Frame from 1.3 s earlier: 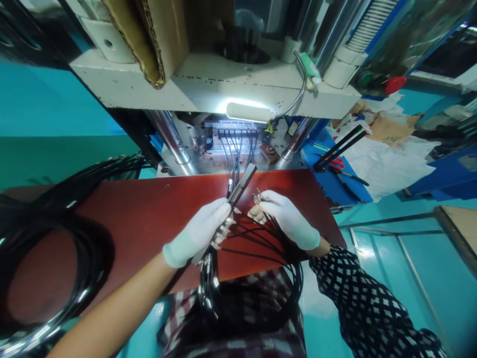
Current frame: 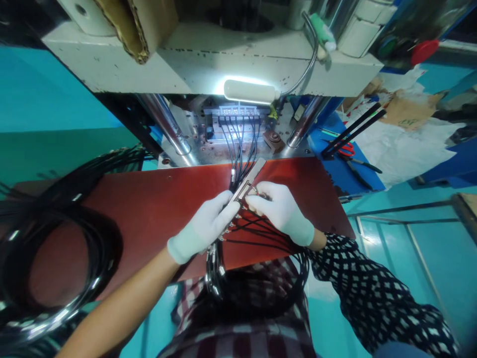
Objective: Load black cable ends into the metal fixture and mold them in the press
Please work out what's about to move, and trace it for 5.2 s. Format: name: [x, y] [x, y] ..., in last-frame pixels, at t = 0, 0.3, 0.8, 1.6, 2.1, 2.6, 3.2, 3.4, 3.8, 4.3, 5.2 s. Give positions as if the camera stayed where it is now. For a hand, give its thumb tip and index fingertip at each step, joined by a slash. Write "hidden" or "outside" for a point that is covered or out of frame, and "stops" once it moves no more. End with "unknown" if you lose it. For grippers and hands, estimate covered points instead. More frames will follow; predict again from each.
metal fixture bar: [236, 201] [235, 200] [234, 207] [233, 207] [233, 211] [232, 210] [230, 210] [228, 210] [225, 212] [223, 212] [227, 207]
black cable bundle: [302, 268] [302, 268] [302, 269] [303, 270] [307, 272] [301, 268] [303, 272] [296, 284] [286, 286] [280, 292] [277, 294]
left hand: [240, 202]/[231, 213] [240, 204]/[229, 214] [238, 202]/[235, 216] [239, 203]/[238, 214] [231, 208]/[238, 225] [239, 204]/[236, 224] [239, 201]/[237, 215] [238, 202]/[235, 218] [232, 196]/[226, 217] [232, 194]/[226, 217] [234, 196]/[230, 214]
right hand: [247, 197]/[254, 207] [246, 197]/[254, 209] [253, 199]/[256, 216] [266, 189]/[261, 199] [282, 179]/[272, 187] [260, 189]/[269, 207] [259, 189]/[259, 186] [247, 210]/[251, 204] [243, 218]/[233, 219] [241, 217]/[237, 219] [242, 216]/[242, 216]

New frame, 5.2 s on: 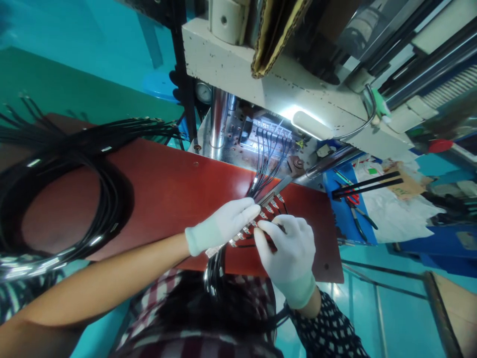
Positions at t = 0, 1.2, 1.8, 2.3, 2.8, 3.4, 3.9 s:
black cable bundle: [283, 313] [274, 318] [299, 270] [279, 321] [287, 320] [297, 317] [303, 317]
right hand: [261, 226]/[261, 226] [247, 233]/[248, 237] [240, 243]/[241, 244] [269, 217]/[269, 221] [276, 212]/[277, 217] [283, 210]/[283, 216] [287, 206]/[287, 208]

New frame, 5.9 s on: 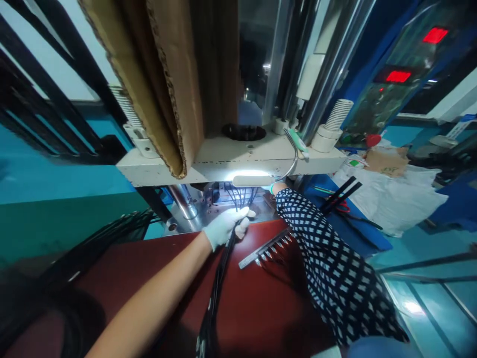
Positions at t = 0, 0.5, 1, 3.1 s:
black cable bundle: [298, 278] [298, 278] [298, 278] outside
black cable bundle: [212, 303] [214, 294] [187, 329] [144, 292]
left hand: [249, 209]/[251, 215] [251, 211]/[250, 220] [201, 331]/[213, 339] [267, 248]/[263, 238]

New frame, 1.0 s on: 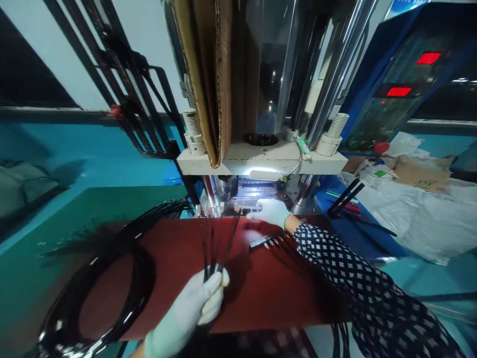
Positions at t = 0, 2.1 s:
black cable bundle: [328, 293] [322, 323]
black cable bundle: [211, 278] [185, 248]
left hand: [221, 277]/[229, 288] [276, 237]/[273, 230]
right hand: [248, 215]/[260, 211] [415, 288]/[406, 278]

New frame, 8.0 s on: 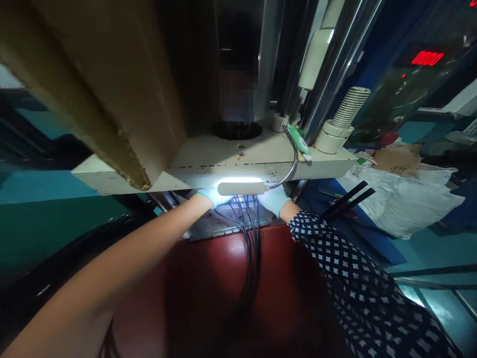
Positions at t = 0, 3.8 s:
right hand: [258, 186]/[254, 187] [243, 191]/[245, 193]

